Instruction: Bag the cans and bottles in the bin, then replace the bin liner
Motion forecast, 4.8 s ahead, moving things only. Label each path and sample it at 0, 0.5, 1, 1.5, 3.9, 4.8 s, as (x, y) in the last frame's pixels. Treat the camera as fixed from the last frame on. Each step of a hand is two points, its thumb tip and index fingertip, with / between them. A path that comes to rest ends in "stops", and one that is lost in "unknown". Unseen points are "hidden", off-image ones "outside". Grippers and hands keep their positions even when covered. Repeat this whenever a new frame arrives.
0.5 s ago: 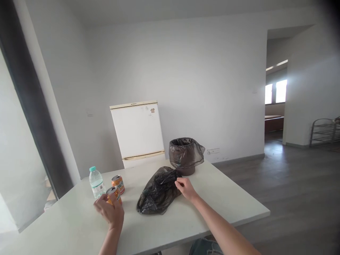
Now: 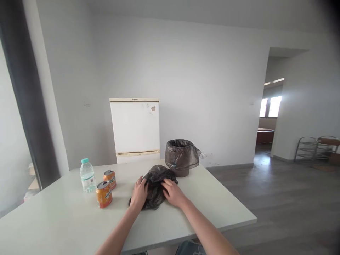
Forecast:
black plastic bag: (155, 187) (157, 187) (156, 187) (156, 186) (159, 190) (150, 201)
clear water bottle with teal cap: hidden (162, 191) (168, 179) (172, 188) (74, 192) (74, 192)
left hand: (147, 185)/(148, 181) (147, 183)/(147, 181) (147, 185)/(147, 180) (148, 185)/(148, 180) (83, 197)/(77, 194) (135, 196)/(138, 187)
right hand: (165, 191)/(160, 186) (166, 198)/(158, 194) (176, 175)/(176, 175) (181, 171)/(177, 178) (174, 175)/(173, 176) (166, 187)/(165, 188)

